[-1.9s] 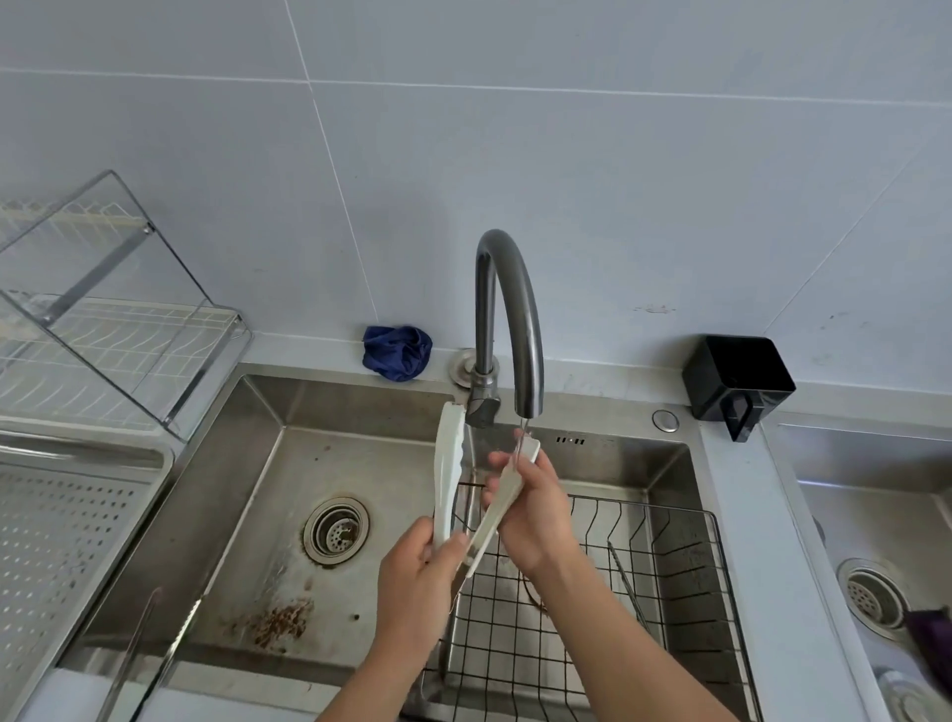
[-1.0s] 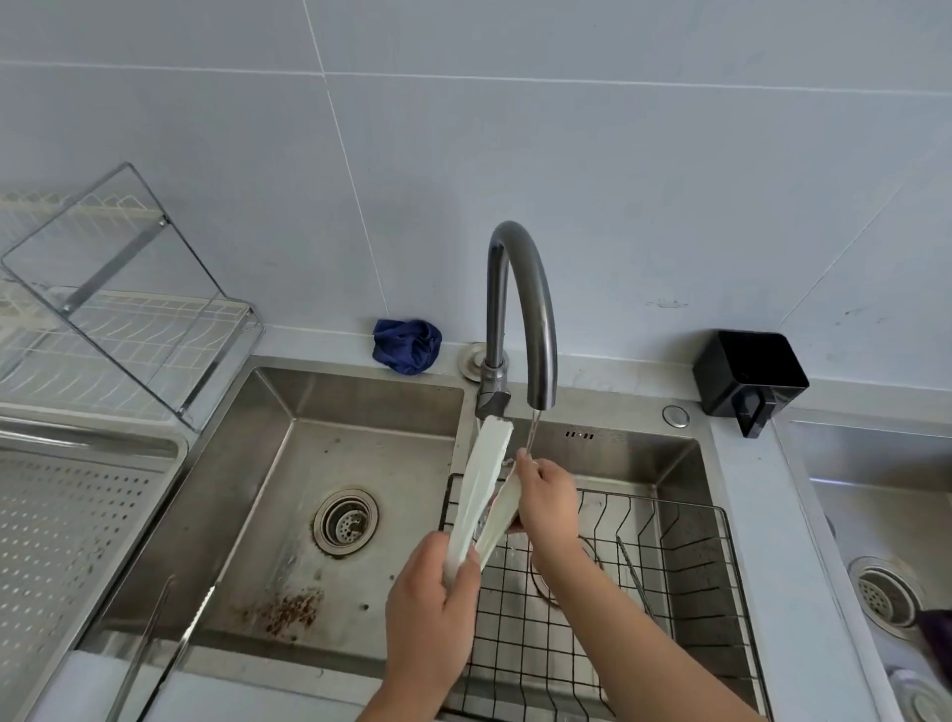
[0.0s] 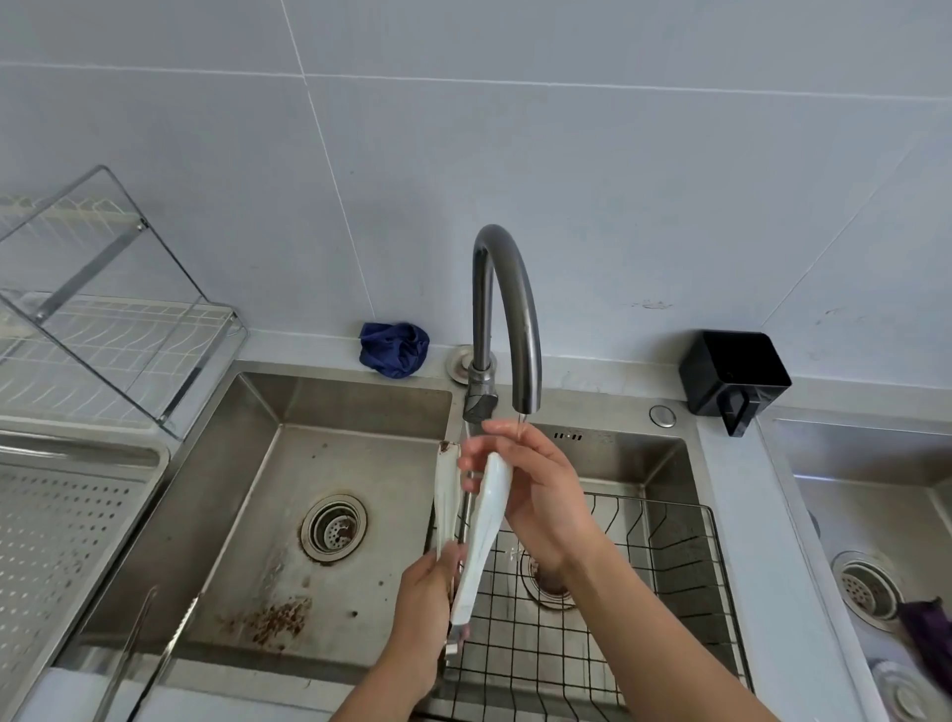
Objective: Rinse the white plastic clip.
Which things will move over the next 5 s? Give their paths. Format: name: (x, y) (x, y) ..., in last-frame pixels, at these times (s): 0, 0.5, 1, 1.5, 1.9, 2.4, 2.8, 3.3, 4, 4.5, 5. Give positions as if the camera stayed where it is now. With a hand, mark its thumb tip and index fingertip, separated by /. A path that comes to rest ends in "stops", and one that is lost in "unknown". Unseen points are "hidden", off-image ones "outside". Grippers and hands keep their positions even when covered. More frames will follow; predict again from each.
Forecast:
white plastic tongs: (472, 529) (479, 505) (499, 506) (456, 529) (464, 530) (461, 533) (466, 537) (469, 541) (488, 541) (505, 547) (491, 557)
left hand: (452, 542)/(474, 565) (479, 495)/(513, 505) (501, 511)/(529, 517) (481, 533)/(502, 549) (485, 536)/(508, 552) (475, 544)/(501, 557) (467, 556)/(496, 558) (482, 551)/(509, 567) (476, 529)/(489, 555) (488, 530)/(507, 554) (471, 548)/(490, 568)
right hand: (492, 441)/(479, 436) (457, 504)/(456, 511) (541, 466)/(532, 451) (482, 446)/(481, 472) (500, 450)/(498, 472) (495, 445)/(492, 468) (495, 452)/(484, 454) (503, 447)/(498, 466) (490, 452)/(489, 452) (501, 441)/(503, 457) (499, 452)/(486, 466)

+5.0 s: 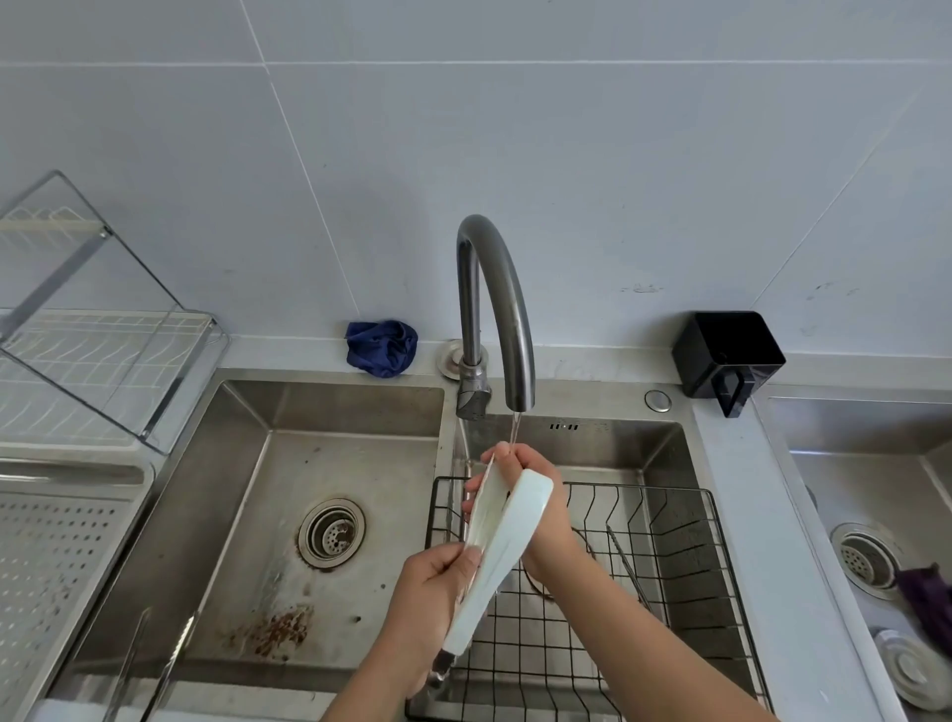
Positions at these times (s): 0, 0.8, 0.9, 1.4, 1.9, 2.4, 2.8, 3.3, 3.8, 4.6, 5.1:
white plastic tongs: (492, 557) (460, 547) (457, 544) (461, 543) (495, 539) (495, 536) (473, 505) (461, 491) (467, 445) (491, 495) (466, 534)
left hand: (472, 549)/(493, 568) (489, 571)/(509, 594) (485, 567)/(505, 589) (480, 568)/(497, 594) (476, 528)/(498, 545) (467, 517)/(484, 554) (459, 493)/(511, 521) (480, 493)/(489, 520) (488, 459)/(513, 468) (470, 488)/(500, 508) (447, 535)/(464, 550)
right hand: (495, 450)/(482, 464) (517, 487)/(493, 479) (511, 489)/(486, 479) (506, 490)/(486, 492) (503, 449)/(497, 464) (486, 486)/(470, 455) (502, 423)/(489, 432) (467, 437)/(467, 441) (456, 437)/(479, 442) (498, 438)/(495, 447) (511, 438)/(473, 476)

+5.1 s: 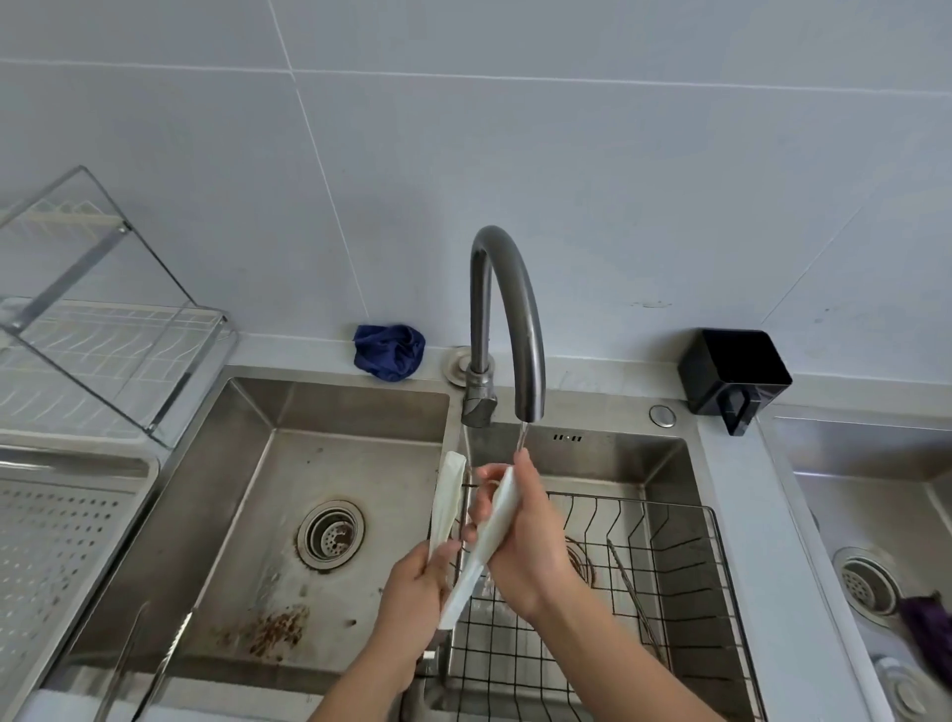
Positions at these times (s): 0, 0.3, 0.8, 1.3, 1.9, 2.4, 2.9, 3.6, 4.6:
white plastic tongs: (467, 542) (475, 523) (485, 511) (508, 463) (484, 450) (458, 469) (439, 495) (534, 501) (570, 559)
left hand: (448, 541)/(464, 557) (471, 544)/(469, 549) (522, 540)/(520, 505) (545, 535)/(538, 477) (421, 429)/(433, 426) (380, 438)/(381, 440) (378, 483)/(384, 489) (493, 437)/(494, 443) (463, 575)/(451, 522)
right hand: (516, 448)/(477, 483) (523, 423)/(495, 448) (487, 388)/(460, 435) (466, 462)/(503, 452) (473, 487)/(506, 434) (498, 454)/(522, 482) (499, 455)/(487, 476) (512, 527)/(521, 465) (529, 580)/(598, 503)

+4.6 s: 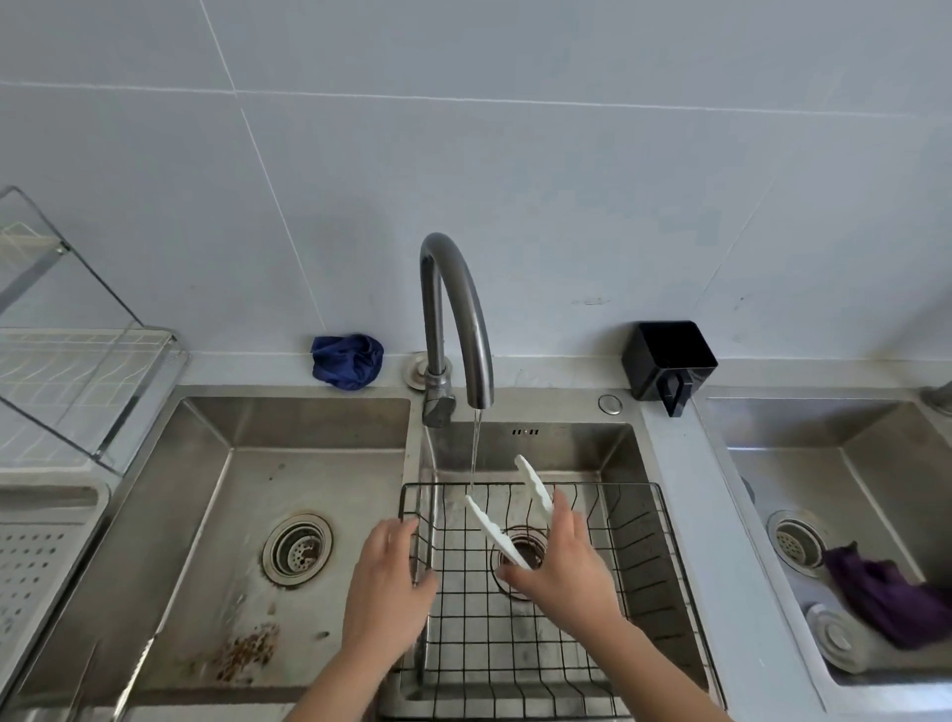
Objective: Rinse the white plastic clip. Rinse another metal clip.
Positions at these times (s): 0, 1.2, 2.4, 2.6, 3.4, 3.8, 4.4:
white plastic tongs: (527, 533) (517, 607) stops
serrated steel tongs: (104, 685) (104, 685) outside outside (336, 603) (396, 581) (422, 560)
left hand: (432, 569)/(417, 519) (422, 618)/(399, 555) (146, 709)/outside (154, 706)/(102, 716) (411, 567)/(359, 532) (434, 566)/(426, 554) (452, 556)/(449, 546)
right hand: (495, 565)/(555, 487) (466, 633)/(478, 598) (420, 619)/(434, 592) (421, 621)/(433, 593) (410, 520)/(395, 532) (448, 488)/(439, 493) (468, 472)/(456, 476)

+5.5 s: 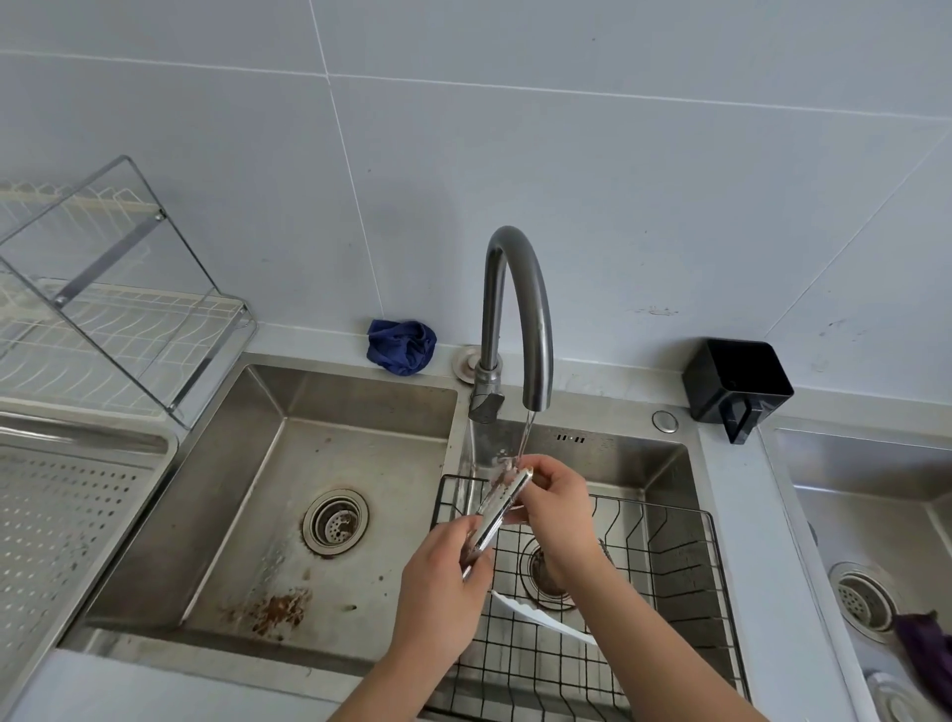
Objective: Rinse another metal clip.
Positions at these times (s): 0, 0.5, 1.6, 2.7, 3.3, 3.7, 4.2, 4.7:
serrated steel tongs: (473, 548) (476, 544) (486, 518) (510, 504) (496, 508) (487, 524) stops
left hand: (486, 551)/(488, 519) (488, 545)/(492, 512) (494, 517)/(505, 509) (518, 462)/(543, 476) (519, 468)/(533, 494) (493, 496)/(520, 513) (490, 490)/(514, 504) (493, 504)/(520, 521)
right hand: (511, 477)/(502, 475) (515, 460)/(502, 470) (529, 440)/(510, 469) (522, 443)/(523, 468) (530, 438)/(531, 419) (530, 440)/(517, 448) (521, 448)/(509, 445) (523, 441)/(515, 455)

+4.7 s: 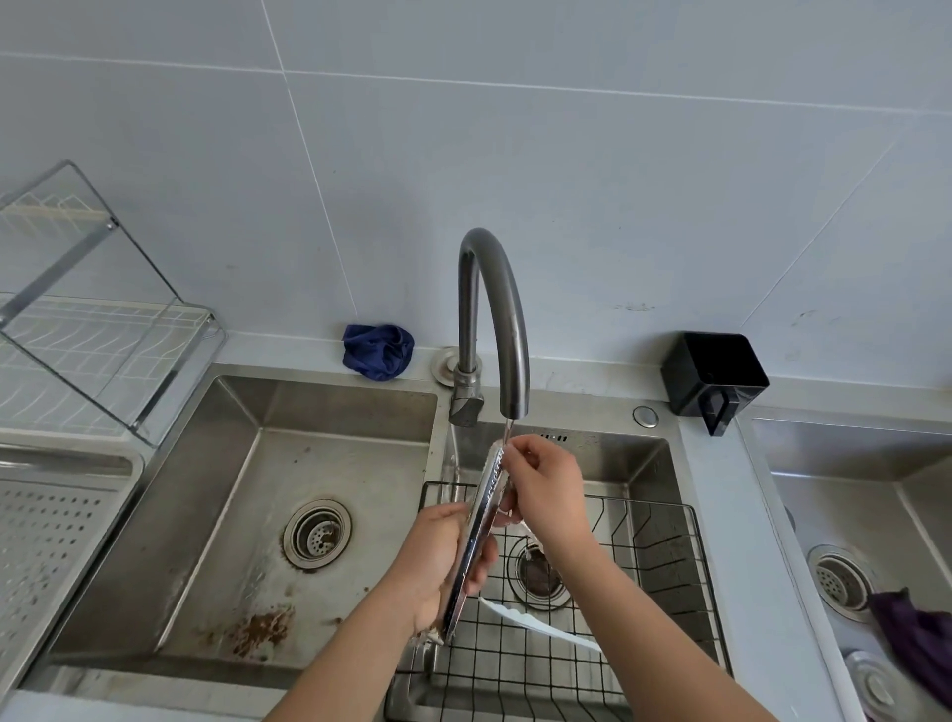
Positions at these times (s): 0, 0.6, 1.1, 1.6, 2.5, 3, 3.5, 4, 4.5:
serrated steel tongs: (470, 539) (459, 534) (460, 528) (452, 530) (440, 519) (415, 522) (425, 521) (430, 519) (451, 539)
left hand: (476, 511)/(504, 528) (478, 554)/(488, 530) (476, 544)/(487, 527) (471, 532)/(494, 467) (461, 498)/(471, 463) (440, 506)/(448, 466) (450, 505)/(456, 516) (465, 506)/(458, 513) (480, 501)/(480, 503)
right hand: (504, 446)/(496, 461) (481, 458)/(477, 452) (502, 437)/(488, 464) (493, 454)/(477, 450) (509, 461)/(490, 459) (478, 476)/(468, 459) (497, 478)/(474, 488) (493, 482)/(478, 492) (498, 459)/(481, 458)

